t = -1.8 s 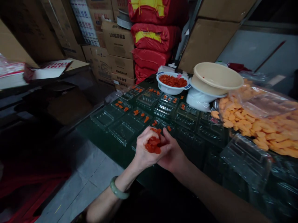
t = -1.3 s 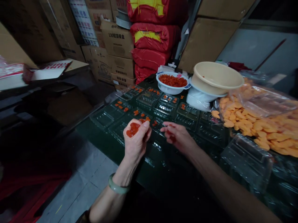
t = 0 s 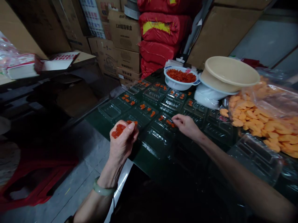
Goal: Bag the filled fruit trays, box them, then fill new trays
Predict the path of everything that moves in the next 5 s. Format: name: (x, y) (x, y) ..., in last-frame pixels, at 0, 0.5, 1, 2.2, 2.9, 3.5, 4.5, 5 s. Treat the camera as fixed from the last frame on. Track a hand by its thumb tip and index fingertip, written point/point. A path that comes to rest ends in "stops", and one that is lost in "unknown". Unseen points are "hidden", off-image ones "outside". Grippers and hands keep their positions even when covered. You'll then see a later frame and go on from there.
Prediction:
handful of red fruit pieces: (120, 130) (128, 129) (139, 129) (210, 158) (188, 136) (185, 135) (175, 123) (178, 119)
left hand: (134, 125)/(127, 131) (143, 125)/(135, 131) (153, 125)/(146, 131) (230, 156)/(222, 158) (205, 133)/(200, 143) (200, 133)/(196, 142) (189, 120)/(184, 129) (192, 118)/(187, 126)
right hand: (175, 121)/(173, 122) (199, 112)/(196, 112) (202, 123)/(203, 116) (205, 141)/(193, 143) (209, 135)/(207, 138) (214, 132)/(214, 136) (221, 105)/(221, 107) (218, 108)/(221, 110)

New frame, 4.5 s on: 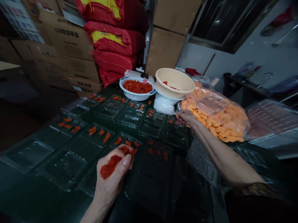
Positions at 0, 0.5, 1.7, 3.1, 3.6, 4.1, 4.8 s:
handful of red fruit pieces: (111, 166) (117, 157) (114, 154) (113, 154) (117, 155) (142, 176) (180, 208)
left hand: (129, 156)/(126, 168) (134, 150)/(131, 161) (131, 146)/(127, 158) (129, 146)/(125, 159) (134, 147)/(127, 160) (142, 164)/(145, 159) (184, 209)/(185, 195)
right hand: (175, 112)/(175, 113) (173, 115)/(176, 116) (185, 122)/(185, 120) (161, 104)/(161, 105) (161, 111)/(160, 110) (148, 149)/(138, 153) (176, 179)/(176, 186)

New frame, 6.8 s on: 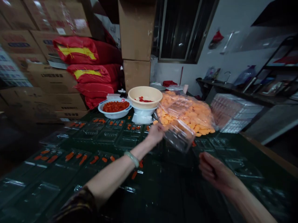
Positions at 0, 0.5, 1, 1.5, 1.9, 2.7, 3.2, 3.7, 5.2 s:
clear plastic tray: (179, 136) (143, 101) stops
handful of red fruit pieces: (206, 164) hidden hidden hidden hidden hidden hidden hidden (182, 173)
left hand: (161, 132)/(164, 130) (143, 111)/(140, 105) (110, 181)/(110, 180) (115, 187)/(115, 188) (110, 187)/(110, 184) (127, 179)/(127, 180) (127, 178)/(127, 179) (106, 214)/(110, 207) (181, 178)/(182, 171)
right hand: (204, 155)/(201, 161) (171, 133)/(174, 135) (172, 132)/(175, 136) (179, 131)/(181, 134) (181, 132)/(184, 137) (158, 153)/(158, 154) outside outside (179, 154)/(176, 160)

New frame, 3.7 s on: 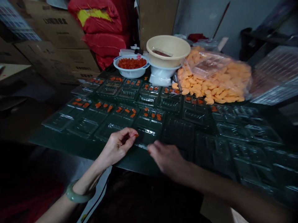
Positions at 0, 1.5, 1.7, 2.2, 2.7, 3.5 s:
handful of red fruit pieces: hidden (200, 124) (201, 125) (208, 124) hidden hidden
left hand: (135, 138)/(137, 136) (199, 127)/(200, 123) (202, 123)/(203, 123) (188, 125)/(189, 124) (188, 125)/(189, 126) (188, 139)/(187, 142)
right hand: (155, 152)/(152, 152) (201, 110)/(196, 114) (202, 112)/(196, 114) (207, 121)/(208, 116) (197, 120)/(199, 117) (229, 134)/(227, 128)

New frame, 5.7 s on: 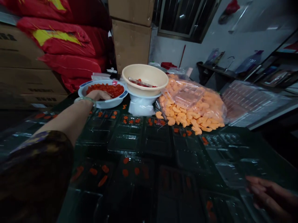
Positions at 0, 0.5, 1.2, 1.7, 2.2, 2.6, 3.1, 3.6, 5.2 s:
handful of red fruit pieces: hidden hidden (134, 105) (192, 150) (193, 128) (170, 137) (164, 141) (167, 146) (173, 155)
small bunch of red fruit pieces: hidden hidden hidden hidden (185, 156) (222, 163) hidden hidden hidden

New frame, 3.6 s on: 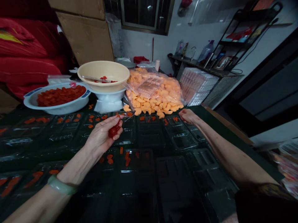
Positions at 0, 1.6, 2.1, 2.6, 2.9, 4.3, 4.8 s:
handful of red fruit pieces: (114, 130) (123, 137) (126, 136) (125, 136) (125, 136) (124, 137) (121, 136)
small bunch of red fruit pieces: hidden hidden hidden (194, 112) (200, 111) hidden hidden
left hand: (122, 120)/(124, 118) (131, 127)/(132, 126) (133, 127)/(134, 127) (131, 127)/(132, 128) (130, 128)/(132, 128) (131, 128)/(132, 129) (127, 128)/(129, 127)

